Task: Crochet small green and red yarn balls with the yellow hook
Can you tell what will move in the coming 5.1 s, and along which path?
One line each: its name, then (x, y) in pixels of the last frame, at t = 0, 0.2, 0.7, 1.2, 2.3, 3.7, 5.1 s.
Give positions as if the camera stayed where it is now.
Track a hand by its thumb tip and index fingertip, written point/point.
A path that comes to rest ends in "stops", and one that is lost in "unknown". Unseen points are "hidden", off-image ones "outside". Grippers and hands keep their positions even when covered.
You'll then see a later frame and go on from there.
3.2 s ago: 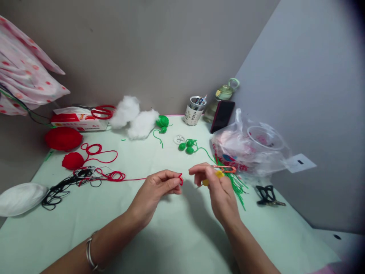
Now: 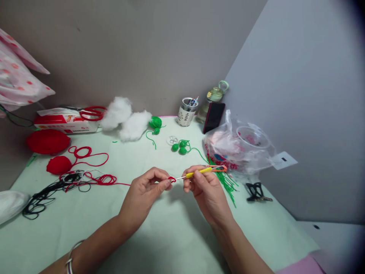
yellow crochet hook: (198, 173) (198, 173) (202, 175) (198, 179) (176, 190) (202, 202) (205, 179)
red yarn crochet piece: (172, 180) (170, 179) (169, 177) (166, 177) (161, 167) (166, 176) (179, 182)
left hand: (172, 179)/(169, 185) (170, 177)/(167, 183) (169, 176)/(166, 182) (169, 174)/(165, 180) (162, 165)/(159, 171) (167, 171)/(165, 178) (172, 177)/(165, 189)
right hand: (194, 170)/(187, 174) (193, 171)/(188, 174) (194, 174)/(188, 176) (187, 176)/(182, 177) (172, 195)/(171, 195) (184, 193)/(173, 183) (194, 176)/(187, 175)

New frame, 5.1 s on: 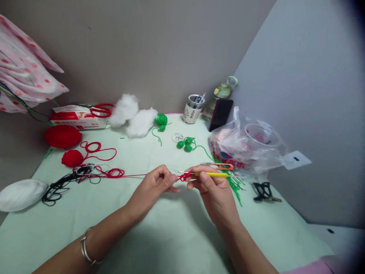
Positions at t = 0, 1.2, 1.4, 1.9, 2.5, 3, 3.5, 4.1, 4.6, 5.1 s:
yellow crochet hook: (211, 174) (214, 177) (216, 176) (213, 178) (217, 186) (208, 190) (213, 186) (212, 221) (222, 189) (229, 190)
red yarn crochet piece: (185, 177) (190, 189) (192, 187) (188, 190) (183, 183) (181, 189) (183, 186) (188, 191) (187, 186) (184, 186)
left hand: (178, 172)/(171, 183) (160, 166)/(160, 186) (165, 176)/(162, 188) (164, 156)/(166, 181) (186, 185)/(188, 173) (192, 196)/(176, 156) (190, 193)/(178, 161) (192, 187)/(187, 169) (194, 188)/(186, 165) (190, 184)/(185, 166)
right hand: (200, 171)/(193, 170) (202, 176)/(193, 179) (204, 174)/(196, 177) (201, 177)/(192, 180) (197, 179)/(189, 180) (188, 188)/(181, 186) (192, 180)/(188, 181) (193, 193)/(184, 186) (198, 184)/(190, 184) (204, 185)/(196, 186)

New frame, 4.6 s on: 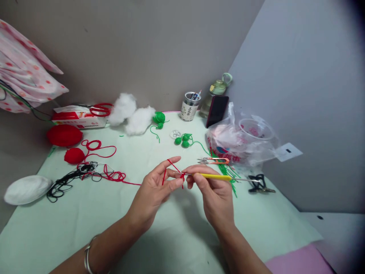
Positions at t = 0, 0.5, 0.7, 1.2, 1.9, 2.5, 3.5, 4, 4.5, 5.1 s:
yellow crochet hook: (213, 177) (219, 176) (210, 178) (207, 177) (204, 190) (212, 193) (201, 199) (209, 176) (205, 188) (209, 178)
red yarn crochet piece: (182, 176) (179, 177) (181, 177) (180, 179) (181, 178) (179, 176) (177, 182) (179, 176) (181, 181) (179, 177)
left hand: (188, 176)/(182, 158) (185, 173)/(181, 159) (188, 177)/(182, 159) (188, 179)/(182, 160) (185, 176)/(180, 160) (182, 174)/(181, 160) (182, 175)/(184, 166) (184, 176)/(183, 167) (184, 178)/(186, 167) (180, 175)/(184, 167)
right hand: (192, 173)/(184, 173) (197, 174)/(189, 174) (189, 174)/(182, 174) (189, 174)/(182, 174) (187, 176)/(179, 173) (191, 183)/(180, 178) (186, 182)/(177, 175) (193, 172)/(185, 171) (185, 178)/(177, 174) (192, 173)/(185, 172)

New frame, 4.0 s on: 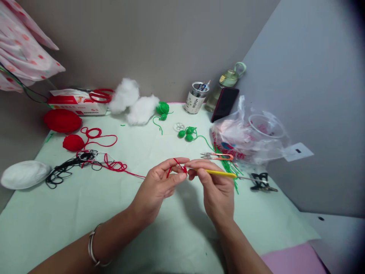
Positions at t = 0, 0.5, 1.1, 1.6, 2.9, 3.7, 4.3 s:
yellow crochet hook: (218, 173) (212, 184) (217, 175) (217, 186) (221, 163) (219, 167) (221, 166)
left hand: (189, 171)/(189, 161) (190, 173)/(191, 162) (186, 170)/(189, 161) (191, 171)/(187, 157) (187, 169)/(187, 161) (192, 173)/(185, 154) (190, 170)/(183, 153)
right hand: (200, 167)/(192, 166) (190, 173)/(183, 168) (198, 168)/(191, 167) (194, 171)/(188, 168) (209, 163)/(200, 165) (205, 165)/(197, 166) (207, 163)/(199, 164)

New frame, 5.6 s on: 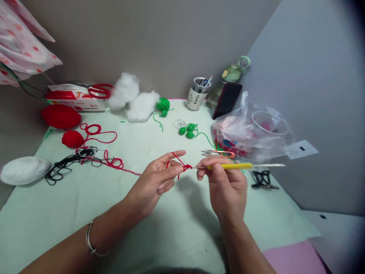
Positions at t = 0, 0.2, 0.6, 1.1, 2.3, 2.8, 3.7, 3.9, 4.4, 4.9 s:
yellow crochet hook: (229, 167) (223, 170) (220, 181) (231, 164) (230, 166) (229, 167) (221, 162) (226, 161) (235, 167) (237, 176)
red yarn crochet piece: (186, 167) (188, 170) (186, 167) (182, 164) (181, 165) (181, 167) (190, 171) (194, 170) (197, 177) (192, 170)
left hand: (189, 167)/(188, 155) (194, 170)/(191, 156) (188, 165)/(187, 156) (187, 164)/(185, 162) (184, 163)/(188, 164) (186, 163)/(187, 166) (196, 175)/(187, 152) (183, 164)/(182, 159) (165, 135)/(190, 137) (188, 161)/(197, 161)
right hand: (209, 165)/(199, 166) (201, 165)/(192, 165) (202, 169)/(193, 166) (215, 161)/(206, 163) (214, 163)/(205, 164) (212, 163)/(203, 164) (210, 160)/(202, 163) (215, 158)/(207, 162) (222, 165)/(210, 168) (216, 170)/(207, 170)

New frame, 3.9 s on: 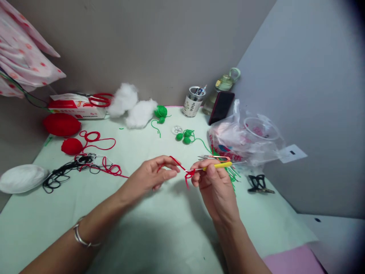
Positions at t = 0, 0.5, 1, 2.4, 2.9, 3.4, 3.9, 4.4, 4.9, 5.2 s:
yellow crochet hook: (218, 166) (226, 172) (228, 180) (207, 217) (218, 184) (227, 186) (218, 179) (228, 175) (224, 173) (197, 212)
left hand: (179, 169)/(178, 165) (159, 143)/(184, 144) (183, 167)/(192, 167) (188, 176)/(184, 159) (192, 180)/(192, 165) (190, 175)/(192, 166) (193, 179)/(192, 165) (189, 174)/(188, 161) (189, 172)/(191, 163) (191, 175)/(188, 160)
right hand: (208, 163)/(201, 167) (214, 170)/(203, 173) (209, 175)/(200, 175) (192, 189)/(180, 183) (198, 177)/(191, 178) (203, 178)/(196, 174) (198, 174)/(191, 174) (210, 173)/(200, 172) (211, 172)/(201, 172) (191, 188)/(180, 181)

